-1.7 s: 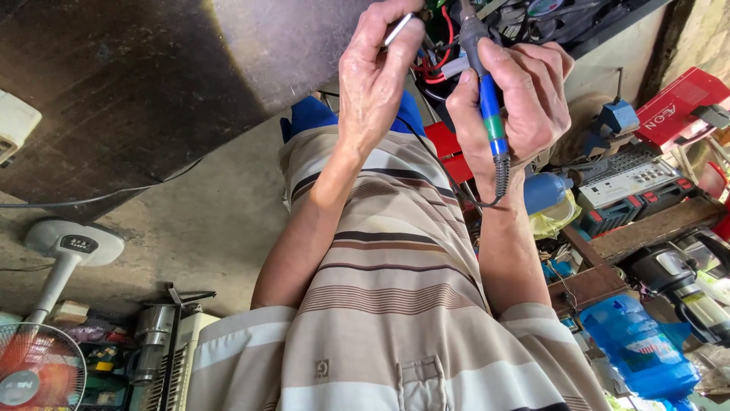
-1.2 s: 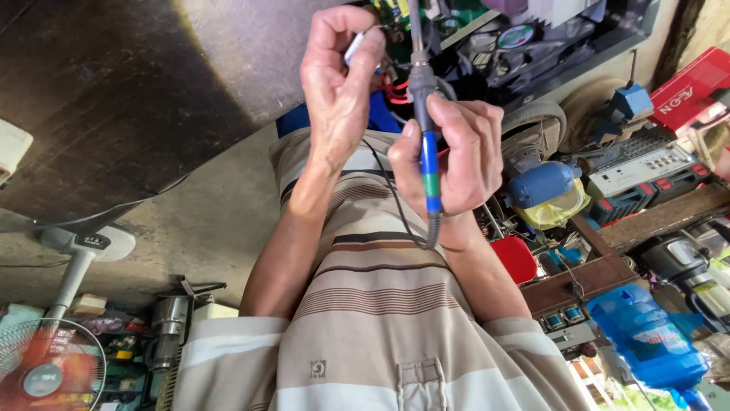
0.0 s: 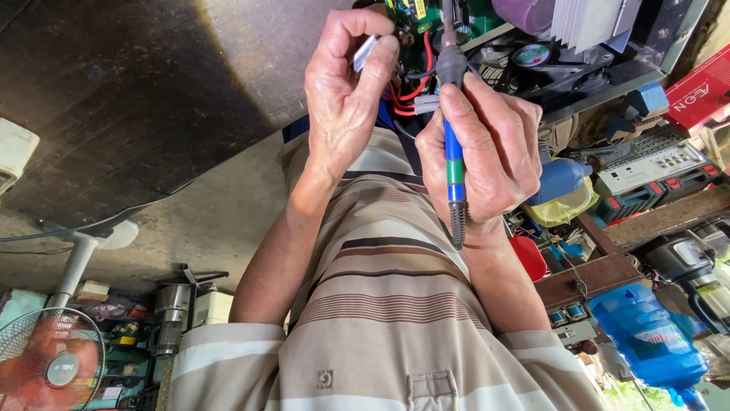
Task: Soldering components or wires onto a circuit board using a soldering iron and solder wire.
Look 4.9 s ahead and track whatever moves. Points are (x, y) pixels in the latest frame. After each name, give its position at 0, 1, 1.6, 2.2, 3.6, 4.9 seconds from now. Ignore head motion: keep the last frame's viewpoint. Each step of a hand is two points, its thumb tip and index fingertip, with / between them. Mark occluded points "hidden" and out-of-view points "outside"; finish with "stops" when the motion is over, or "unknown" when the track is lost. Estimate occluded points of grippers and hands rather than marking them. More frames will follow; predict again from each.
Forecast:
blue-handled soldering iron: (452, 97) (464, 96) (559, 116) (493, 135) (489, 127) (448, 86)
blue spool of solder wire: hidden hidden hidden (349, 162) (301, 143) (330, 27)
square metal bridge rectifier with red wires: (366, 53) (397, 37) stops
left hand: (387, 43)/(388, 42) outside (283, 25)/outside (328, 192)/(357, 122) (354, 129)/(356, 126) outside/(349, 35)
right hand: (459, 93)/(445, 91) (466, 108)/(461, 103) (568, 187)/(550, 190) (437, 157)/(472, 165) (454, 128)/(450, 146) (446, 85)/(450, 72)

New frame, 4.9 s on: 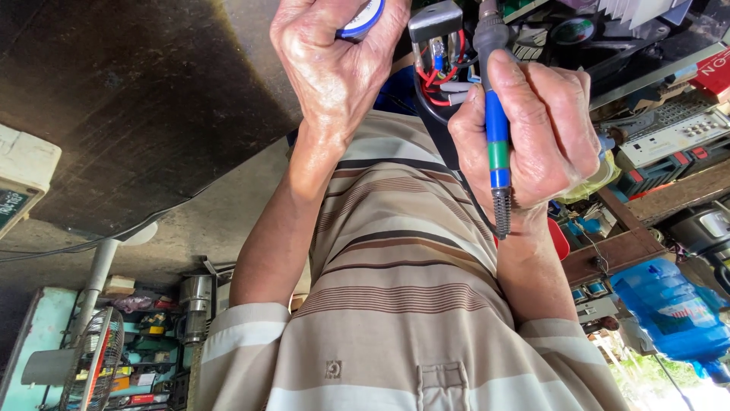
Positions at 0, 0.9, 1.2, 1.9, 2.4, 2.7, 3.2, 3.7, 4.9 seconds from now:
blue-handled soldering iron: (492, 74) (490, 69) (490, 67) (490, 65) stops
blue spool of solder wire: (358, 16) (363, 14) (363, 14) (365, 13) (372, 19) (374, 20) (372, 16) (375, 16) hidden
left hand: outside/(378, 23) outside/(385, 10) outside/(383, 11) outside/(385, 5) outside outside outside outside/(388, 8) unknown

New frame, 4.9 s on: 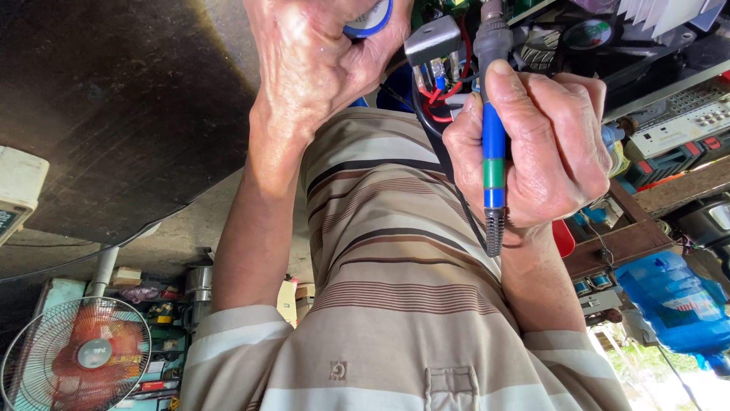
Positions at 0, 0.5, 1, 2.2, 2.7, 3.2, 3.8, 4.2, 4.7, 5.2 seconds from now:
right hand: (480, 89)/(495, 69) (477, 88)/(493, 67) (479, 84)/(490, 68) (485, 86)/(490, 71) (482, 86)/(491, 69) (486, 82)/(492, 69) (475, 91)/(495, 69) (485, 87)/(491, 68) (492, 85)/(488, 71) (496, 79)/(482, 72)

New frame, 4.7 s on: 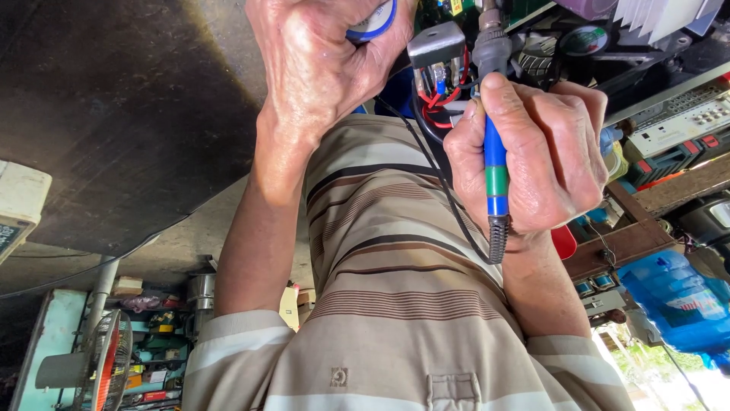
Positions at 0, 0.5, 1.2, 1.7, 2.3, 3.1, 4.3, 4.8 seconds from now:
blue-handled soldering iron: (492, 87) (490, 87) (487, 87) (488, 84) (486, 85) (498, 106) (497, 88) (493, 87)
blue spool of solder wire: (372, 19) (374, 18) (380, 17) (386, 13) (363, 29) (368, 21) (378, 9) (379, 6)
left hand: outside/(352, 39) outside/(338, 48) outside/(340, 36) outside/(359, 30) outside outside/(355, 38) outside/(371, 12) outside/(377, 5)
right hand: (493, 95)/(489, 81) (497, 88)/(483, 83) (486, 91)/(480, 81) (500, 88)/(481, 82) (496, 93)/(467, 87) (479, 126)/(506, 116) (480, 101)/(495, 92) (489, 92)/(484, 93)

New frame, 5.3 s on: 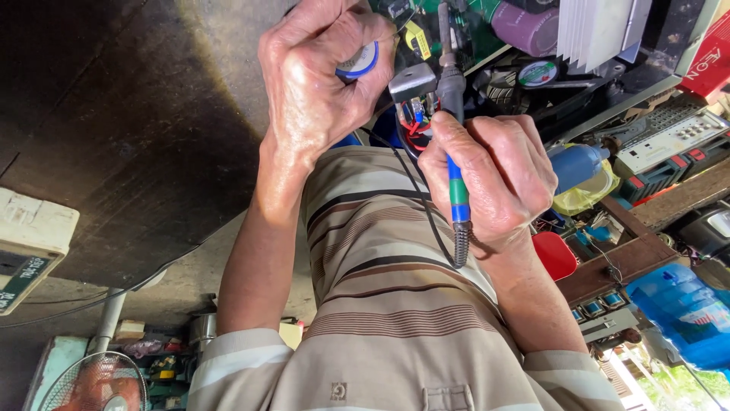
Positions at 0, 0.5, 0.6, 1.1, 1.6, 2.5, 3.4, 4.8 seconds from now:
blue-handled soldering iron: (452, 112) (454, 111) (454, 111) (456, 113) (456, 116) (458, 113) (550, 173) (466, 135)
blue spool of solder wire: (357, 58) (361, 58) (362, 57) (365, 58) (366, 59) (364, 48) (382, 216) (299, 97)
left hand: (376, 27)/(385, 39) (379, 22)/(383, 40) (378, 22)/(382, 40) (380, 17)/(389, 35) (379, 20)/(385, 37) (394, 29)/(395, 28) (434, 196)/(433, 204) (347, 54)/(340, 58)
right hand: (463, 120)/(438, 119) (465, 122)/(438, 123) (466, 121)/(436, 121) (467, 120)/(439, 123) (465, 120)/(437, 125) (470, 118)/(442, 121) (478, 212)/(511, 216) (462, 166)/(472, 138)

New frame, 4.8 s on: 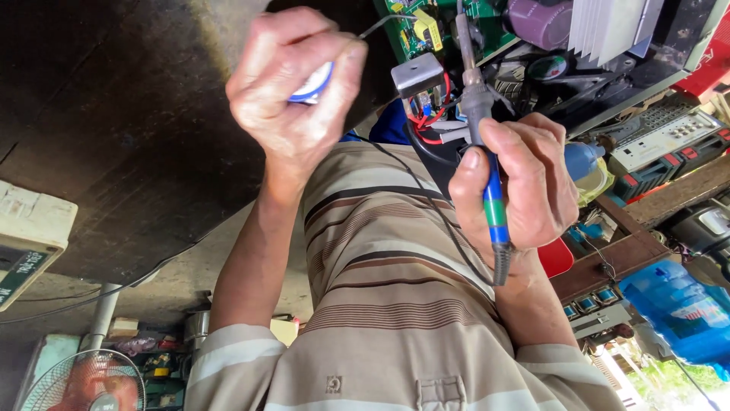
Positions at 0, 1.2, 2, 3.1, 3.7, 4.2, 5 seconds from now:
blue-handled soldering iron: (480, 123) (472, 112) (471, 102) (470, 99) (469, 102) (470, 109) (467, 102)
blue spool of solder wire: (310, 82) (338, 30) (343, 37) (349, 32) (332, 43) stops
left hand: (361, 37)/(353, 41) (403, 34)/(396, 29) (396, 41)/(403, 33) (395, 39)/(410, 32) (404, 47)/(396, 33) stops
right hand: (476, 154)/(486, 127) (468, 131)/(472, 110) (464, 125)/(469, 100) (460, 118)/(465, 96) (462, 115)/(464, 98) (464, 127)/(467, 108) (456, 124)/(465, 100)

